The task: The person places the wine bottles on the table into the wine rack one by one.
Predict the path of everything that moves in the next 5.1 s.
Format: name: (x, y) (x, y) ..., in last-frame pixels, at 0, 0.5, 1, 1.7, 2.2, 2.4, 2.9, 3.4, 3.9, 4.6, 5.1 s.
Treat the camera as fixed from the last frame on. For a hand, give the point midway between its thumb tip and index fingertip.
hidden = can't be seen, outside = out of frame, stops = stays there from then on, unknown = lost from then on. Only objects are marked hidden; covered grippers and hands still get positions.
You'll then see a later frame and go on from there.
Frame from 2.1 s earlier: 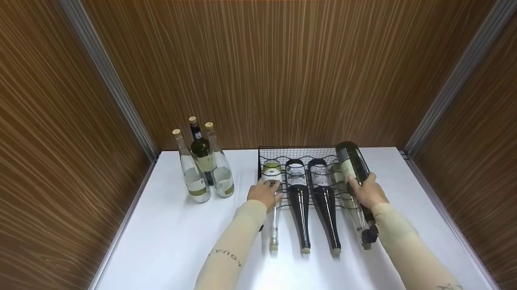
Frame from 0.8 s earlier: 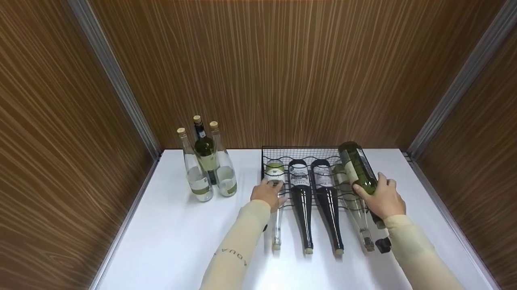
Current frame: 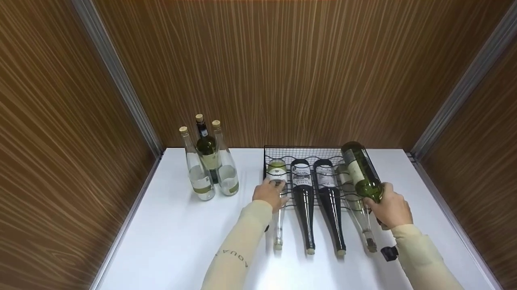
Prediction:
left hand: (291, 186) (291, 186) (291, 186) (291, 187) (291, 187) (291, 187) (285, 184) (250, 167) (223, 139) (226, 137) (231, 147)
right hand: (378, 191) (378, 188) (382, 186) (381, 187) (380, 186) (383, 186) (396, 182) (373, 178) (331, 188) (323, 190) (322, 187)

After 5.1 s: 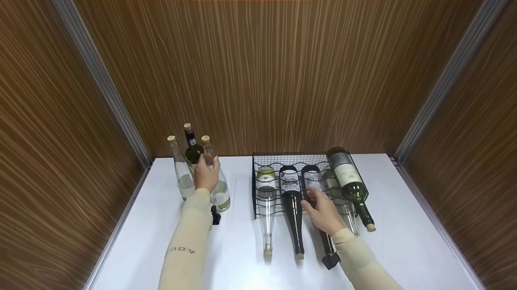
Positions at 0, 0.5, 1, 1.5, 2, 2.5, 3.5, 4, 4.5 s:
clear corked wine bottle with white and gold label: (217, 181) (216, 188) (219, 197) (221, 207) (224, 219) (224, 221) (223, 220) (224, 218) (225, 214)
left hand: (220, 155) (221, 164) (224, 173) (226, 181) (230, 195) (233, 205) (235, 223) stops

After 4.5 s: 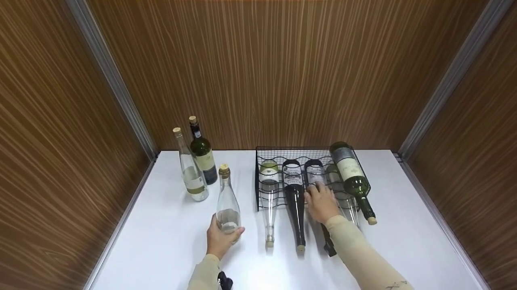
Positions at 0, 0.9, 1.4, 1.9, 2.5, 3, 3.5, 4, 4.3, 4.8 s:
clear corked wine bottle with white and gold label: (228, 205) (228, 197) (233, 193) (253, 198) (266, 213) (273, 216) (278, 220) (278, 222) (280, 222) (286, 214)
left hand: (240, 217) (236, 213) (234, 209) (240, 207) (242, 212) (244, 212) (249, 215) (252, 217) (254, 217) (258, 208)
right hand: (311, 188) (310, 179) (319, 167) (329, 155) (299, 178) (280, 212) (275, 218) (277, 221) (279, 221) (287, 213)

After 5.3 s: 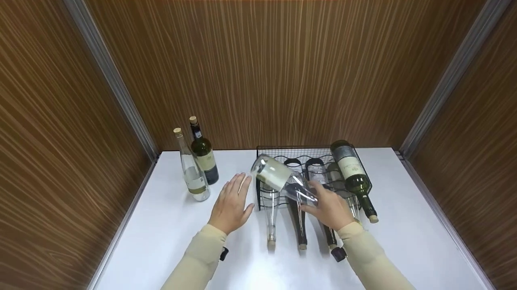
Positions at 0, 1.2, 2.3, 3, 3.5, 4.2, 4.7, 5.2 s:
clear corked wine bottle with white and gold label: (295, 187) (323, 179) stops
left hand: (257, 188) (279, 188) (280, 185) (263, 176) stops
right hand: (308, 193) (330, 184) (334, 189) (331, 193) (334, 191) (336, 193) (333, 198) (333, 196)

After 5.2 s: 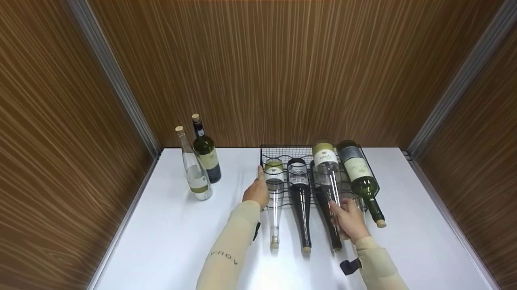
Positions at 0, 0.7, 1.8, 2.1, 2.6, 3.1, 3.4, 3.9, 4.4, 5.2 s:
left hand: (267, 175) (267, 175) (267, 175) (267, 175) (268, 174) (264, 180) (243, 187) (208, 181) (193, 145) (189, 140)
right hand: (339, 198) (338, 198) (337, 198) (337, 198) (339, 199) (342, 203) (357, 196) (400, 174) (390, 175) (379, 182)

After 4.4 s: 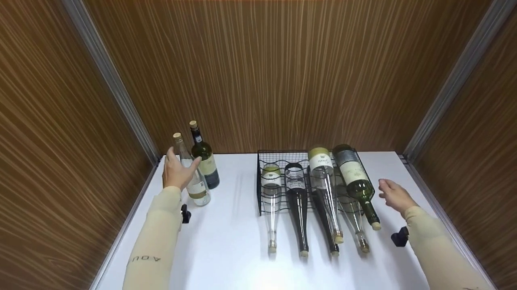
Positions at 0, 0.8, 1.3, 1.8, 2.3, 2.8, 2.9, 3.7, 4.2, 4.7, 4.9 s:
clear corked wine bottle with white and gold label: (195, 177) (194, 177) (194, 178) (198, 184) (204, 189) (214, 200) (216, 201) (227, 210) (225, 207) (233, 208) (234, 206)
left hand: (190, 151) (187, 146) (188, 148) (193, 152) (200, 158) (212, 169) (214, 171) (234, 197) (238, 211) (242, 214) (242, 213)
right hand: (384, 178) (374, 186) (373, 187) (374, 186) (375, 186) (374, 186) (374, 186) (374, 186) (377, 185) (378, 186) (384, 181)

